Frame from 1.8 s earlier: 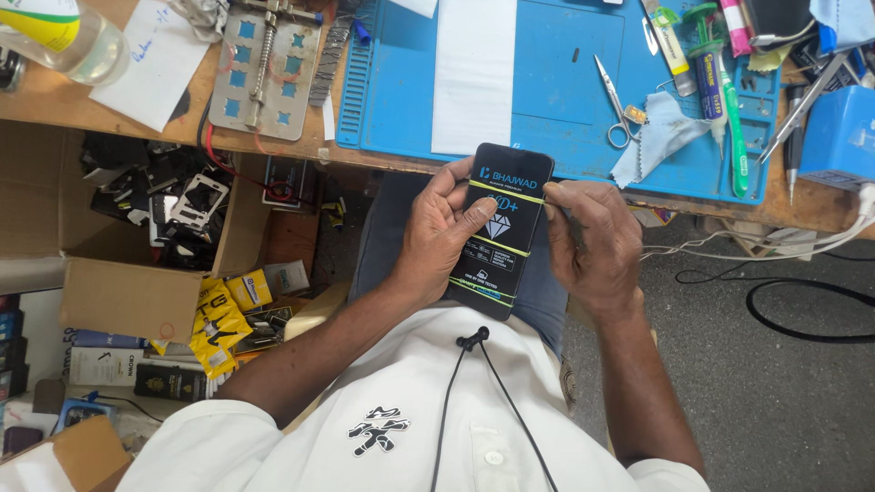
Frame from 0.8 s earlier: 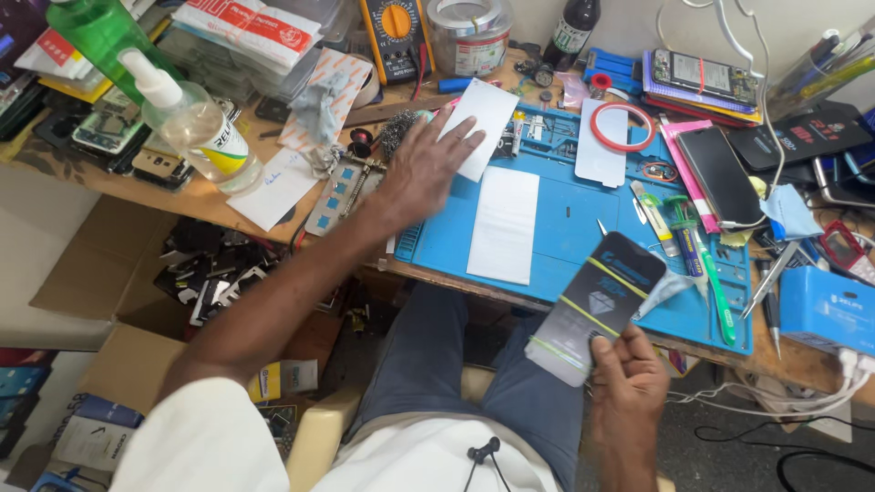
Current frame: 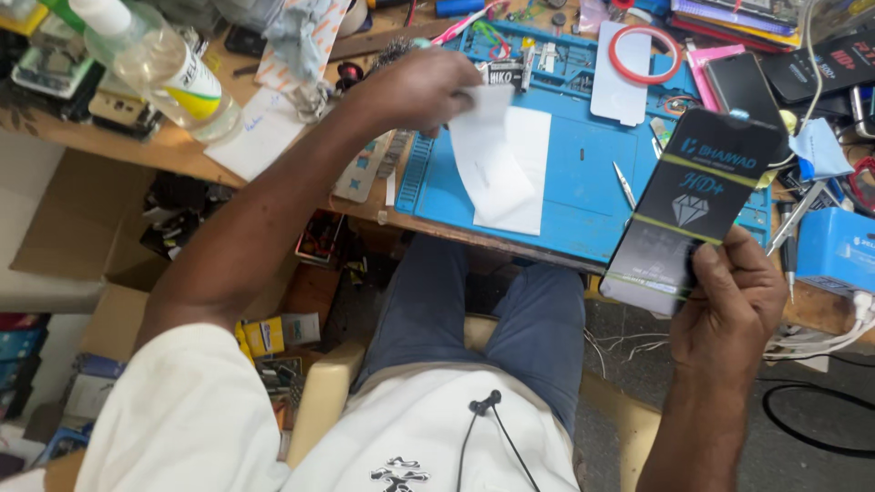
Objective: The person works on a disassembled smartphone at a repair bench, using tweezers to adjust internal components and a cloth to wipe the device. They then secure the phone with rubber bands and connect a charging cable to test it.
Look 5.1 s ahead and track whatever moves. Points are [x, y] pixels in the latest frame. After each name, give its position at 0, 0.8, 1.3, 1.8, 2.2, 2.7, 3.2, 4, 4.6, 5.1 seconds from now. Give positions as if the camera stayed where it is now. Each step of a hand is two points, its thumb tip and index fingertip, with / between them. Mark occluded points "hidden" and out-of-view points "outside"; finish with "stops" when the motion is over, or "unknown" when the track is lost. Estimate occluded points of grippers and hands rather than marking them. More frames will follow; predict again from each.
smartphone with black screen cover and rubber bands: [688, 213] [529, 180] [520, 175] stops
white backing sheet: [489, 154] [502, 197] [480, 182] stops
white charging cable: [807, 351] [807, 351] [807, 351] [807, 351] [821, 389] outside [842, 429] [837, 367] [822, 377] outside
left hand: [469, 102]/[472, 98] [499, 115]/[502, 101] [480, 187]/[485, 147] [460, 304]/[474, 285] [517, 345]/[533, 334] [627, 391]/[622, 397] [618, 399]/[660, 401] [616, 397]/[648, 381] [627, 395]/[662, 378] [620, 382]/[621, 386]
right hand: [701, 249]/[703, 221] [551, 188]/[557, 165] [490, 234]/[549, 167] [712, 377]/[709, 368] [701, 367]/[699, 361] outside [789, 363]/[792, 348] [770, 340]/[770, 325] [735, 347]/[730, 352] outside

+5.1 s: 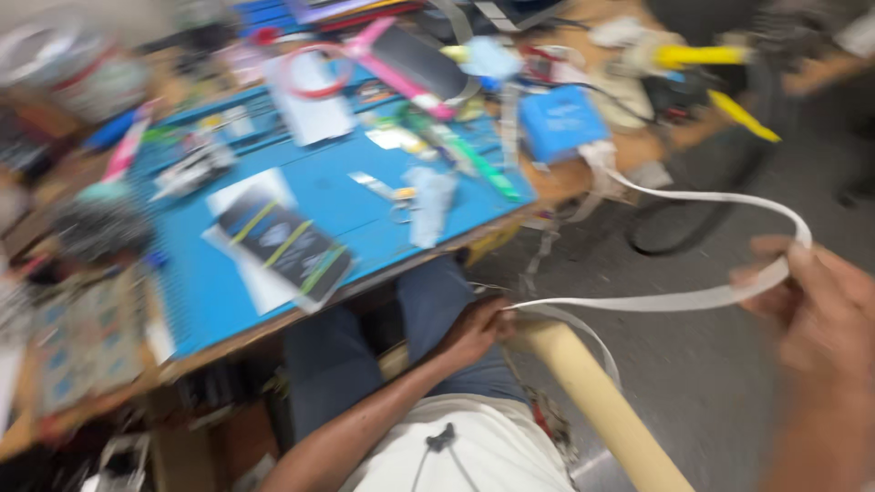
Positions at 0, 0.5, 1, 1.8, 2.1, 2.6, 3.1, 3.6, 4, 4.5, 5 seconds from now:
smartphone with black screen cover and rubber bands: [284, 246] [284, 246] [284, 246] [297, 246] [284, 231] [280, 228] [285, 232] [297, 234] [286, 224] [285, 227] [298, 229]
white charging cable: [752, 284] [576, 330] [538, 353] [512, 285] [510, 298] [506, 288] [505, 291] [504, 292] [505, 288] [503, 289] [491, 294]
left hand: [520, 319]/[524, 320] [517, 410]/[535, 400] [408, 381]/[454, 356] [296, 308]/[347, 241] [285, 292]/[330, 209] [283, 290]/[327, 205] [288, 288]/[329, 205] [302, 293]/[339, 207] [311, 294]/[341, 216] [314, 300]/[349, 225] [329, 325]/[366, 215]
right hand: [786, 250]/[750, 256] [695, 264]/[708, 224] [607, 279]/[591, 268] [374, 293]/[375, 280] [358, 276]/[358, 260] [346, 264]/[348, 249] [346, 257]/[353, 260] [352, 257]/[359, 258] [357, 260]/[368, 268] [362, 266]/[368, 272] [367, 252]/[363, 218]

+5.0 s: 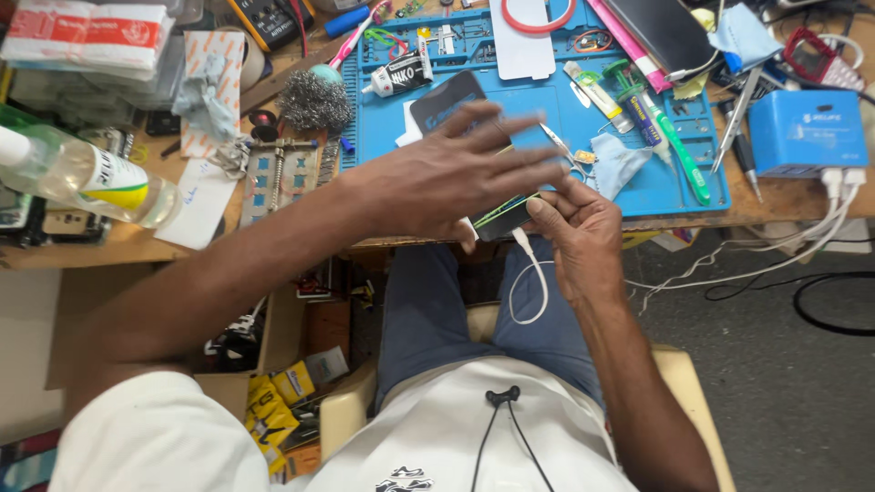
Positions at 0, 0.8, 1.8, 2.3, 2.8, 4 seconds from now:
smartphone with black screen cover and rubber bands: [479, 157] [446, 152] [454, 151] [489, 144] [490, 175] [475, 156]
white charging cable: [656, 287] [622, 292] [643, 297] [644, 293] [642, 288] [601, 276]
left hand: [478, 255]/[567, 161] [409, 165]/[492, 152] [431, 156]/[496, 158] [470, 182]/[476, 155] [464, 168]/[471, 147] [342, 216]/[329, 184]
right hand: [530, 201]/[535, 168] [468, 225]/[460, 195] [467, 220]/[459, 189] [507, 202]/[504, 177] [507, 216]/[506, 199] [511, 170]/[506, 166]

